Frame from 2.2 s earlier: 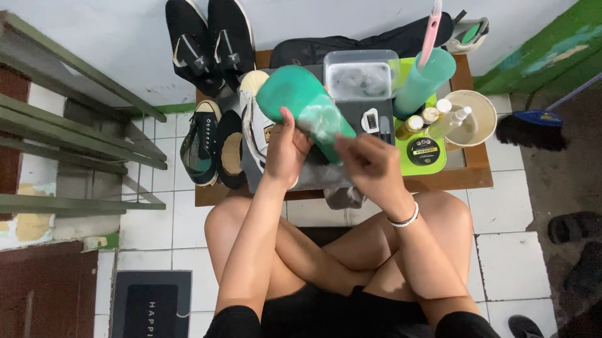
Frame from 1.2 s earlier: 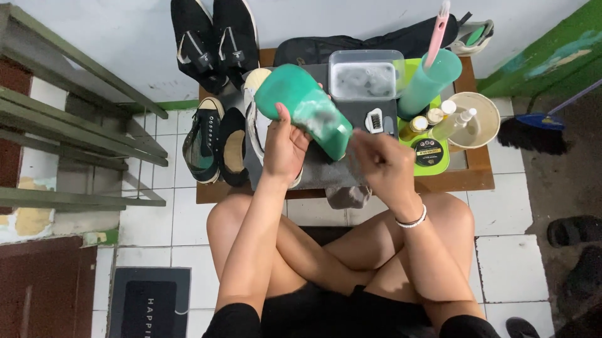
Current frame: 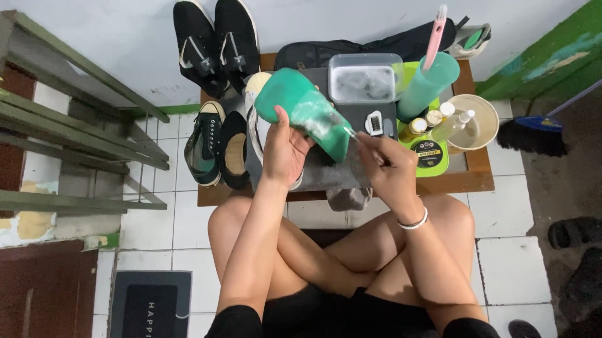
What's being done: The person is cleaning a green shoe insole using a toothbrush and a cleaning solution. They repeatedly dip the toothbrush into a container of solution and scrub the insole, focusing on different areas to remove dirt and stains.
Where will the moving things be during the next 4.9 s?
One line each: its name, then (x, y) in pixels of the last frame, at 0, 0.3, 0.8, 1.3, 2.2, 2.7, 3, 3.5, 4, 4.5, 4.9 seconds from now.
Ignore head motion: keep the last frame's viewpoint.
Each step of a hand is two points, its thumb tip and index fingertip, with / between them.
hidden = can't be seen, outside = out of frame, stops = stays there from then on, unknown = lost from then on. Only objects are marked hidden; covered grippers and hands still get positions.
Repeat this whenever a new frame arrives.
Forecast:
clear toothbrush: (355, 135) (343, 142) (342, 142) (349, 134) (342, 137) (341, 141) (344, 142) (347, 143) (351, 136) (356, 132) (341, 147)
left hand: (275, 106)/(303, 95) (278, 101)/(307, 90) (280, 108)/(307, 105) (286, 112)/(312, 110) (290, 107)/(315, 109) (289, 103)/(318, 106) (289, 103)/(315, 107) (279, 108)/(308, 104) (273, 106)/(298, 97) (275, 107)/(301, 97) (275, 103)/(304, 94)
right hand: (364, 141)/(358, 138) (350, 149)/(346, 146) (351, 149)/(346, 148) (356, 140)/(354, 143) (345, 148)/(339, 150) (347, 151)/(344, 156) (353, 155)/(347, 154) (354, 151)/(352, 150) (360, 144)/(356, 143) (370, 143)/(362, 145) (347, 158)/(348, 163)

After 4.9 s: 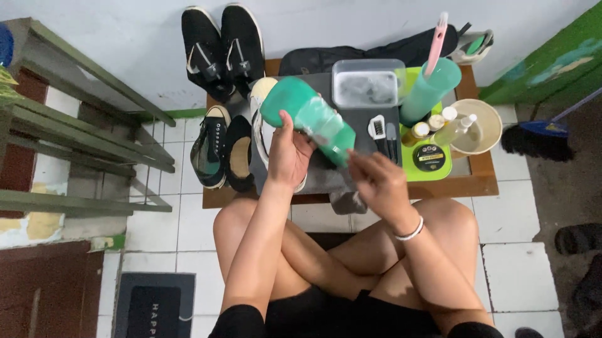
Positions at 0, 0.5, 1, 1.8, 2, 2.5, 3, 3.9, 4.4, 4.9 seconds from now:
green shoe insole: (309, 116) (308, 115) (310, 113) (311, 117) (314, 118) (307, 119) (319, 128) (318, 132) (301, 119) (324, 134)
clear toothbrush: (344, 150) (345, 153) (348, 148) (336, 146) (337, 147) (343, 152) (356, 143) (349, 141) (346, 158) (346, 148)
left hand: (280, 108)/(308, 98) (279, 112)/(304, 101) (283, 112)/(308, 104) (290, 111)/(318, 111) (292, 113)/(315, 115) (279, 107)/(310, 111) (295, 117)/(317, 120) (290, 120)/(310, 122) (273, 114)/(297, 115) (305, 120)/(322, 127)
right hand: (351, 161)/(351, 166) (352, 161)/(354, 171) (357, 163)/(355, 157) (347, 153)/(342, 147) (346, 151)/(340, 146) (357, 157)/(352, 154) (363, 147)/(360, 146) (359, 148)/(354, 141) (359, 163)/(354, 161) (355, 155)/(352, 150)

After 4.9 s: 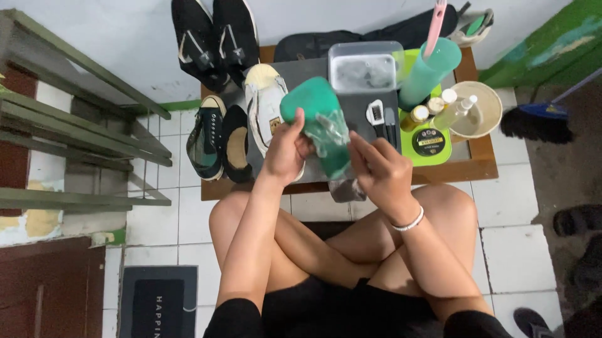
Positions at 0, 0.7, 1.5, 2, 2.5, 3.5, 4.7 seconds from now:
green shoe insole: (321, 123) (319, 121) (305, 109) (315, 107) (320, 111) (312, 106) (311, 108)
clear toothbrush: (344, 136) (341, 138) (335, 146) (342, 137) (339, 134) (347, 142) (366, 128)
left hand: (301, 109)/(319, 116) (302, 99)/(320, 105) (282, 94)/(313, 98) (290, 102)/(319, 111) (290, 102)/(319, 106) (280, 105)/(311, 99) (278, 107)/(307, 97)
right hand: (354, 143)/(350, 138) (348, 148)/(341, 143) (347, 157)/(343, 153) (348, 148)/(343, 147) (347, 142)/(341, 142) (359, 151)/(352, 148) (375, 137)/(372, 131)

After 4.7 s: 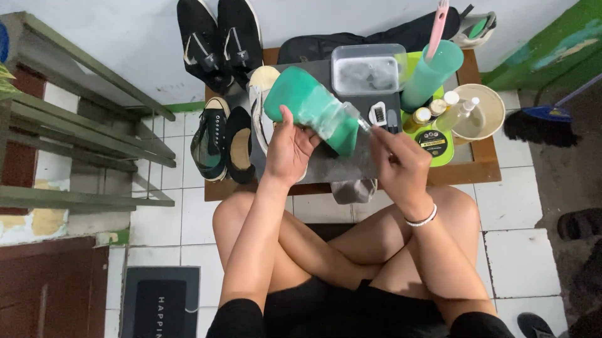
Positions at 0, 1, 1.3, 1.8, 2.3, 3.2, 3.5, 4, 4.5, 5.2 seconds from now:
green shoe insole: (312, 108) (321, 109) (320, 109) (348, 158) (359, 137) (313, 138) (298, 138) (297, 138) (301, 139) (290, 127)
clear toothbrush: (367, 128) (356, 132) (346, 148) (388, 103) (429, 90) (374, 106) (370, 119) (332, 139) (338, 131) (332, 146)
left hand: (279, 107)/(309, 98) (289, 109)/(322, 103) (286, 107)/(318, 97) (332, 126)/(334, 164) (290, 156)/(332, 134) (294, 155)/(289, 130) (285, 151)/(285, 128) (283, 149)/(286, 125) (283, 149)/(286, 125) (270, 140)/(281, 120)
right hand: (376, 137)/(373, 132) (365, 142)/(358, 142) (358, 153)/(353, 148) (385, 122)/(382, 116) (413, 108)/(413, 106) (364, 124)/(365, 123) (373, 136)/(368, 125) (342, 154)/(335, 145) (349, 146)/(339, 136) (348, 168)/(337, 154)

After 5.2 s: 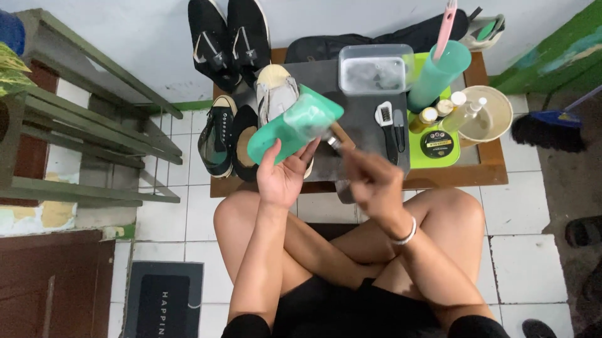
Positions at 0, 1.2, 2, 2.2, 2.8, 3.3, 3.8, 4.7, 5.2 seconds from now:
green shoe insole: (295, 127) (321, 133) (316, 130) (320, 142) (346, 145) (344, 140) (344, 144) (349, 150) (349, 152)
clear toothbrush: (337, 146) (369, 142) (396, 177) (394, 165) (377, 164) (368, 162) (360, 173) (359, 176) (377, 164)
left hand: (276, 139)/(288, 120) (303, 141)/(325, 128) (283, 128)/(301, 113) (284, 129)/(309, 113) (319, 128)/(342, 112) (319, 122)/(347, 103) (316, 125)/(347, 107) (321, 131)/(350, 109) (319, 133)/(348, 110)
right hand: (352, 169)/(342, 154) (376, 160)/(369, 147) (399, 191)/(399, 177) (400, 183)/(399, 169) (384, 179)/(379, 166) (375, 181)/(366, 168) (370, 189)/(362, 179) (372, 191)/(363, 182) (387, 178)/(384, 169)

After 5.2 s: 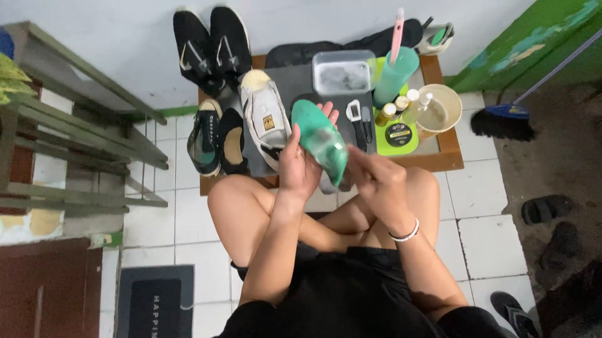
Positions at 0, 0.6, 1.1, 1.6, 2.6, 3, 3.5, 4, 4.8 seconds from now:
clear toothbrush: (344, 147) (350, 145) (357, 83) (352, 84) (335, 135) (343, 133) (342, 140) (341, 139) (346, 139)
left hand: (295, 123)/(318, 104) (296, 124)/(320, 107) (287, 116)/(312, 114) (291, 122)/(308, 117) (300, 123)/(310, 116) (300, 120)/(310, 115) (299, 116)/(312, 108) (298, 116)/(314, 108) (301, 117)/(318, 107)
right hand: (353, 158)/(349, 151) (357, 157)/(352, 147) (360, 88)/(355, 81) (354, 88)/(353, 84) (344, 150)/(336, 138) (351, 146)/(346, 138) (352, 154)/(347, 145) (351, 153)/(345, 141) (354, 155)/(350, 143)

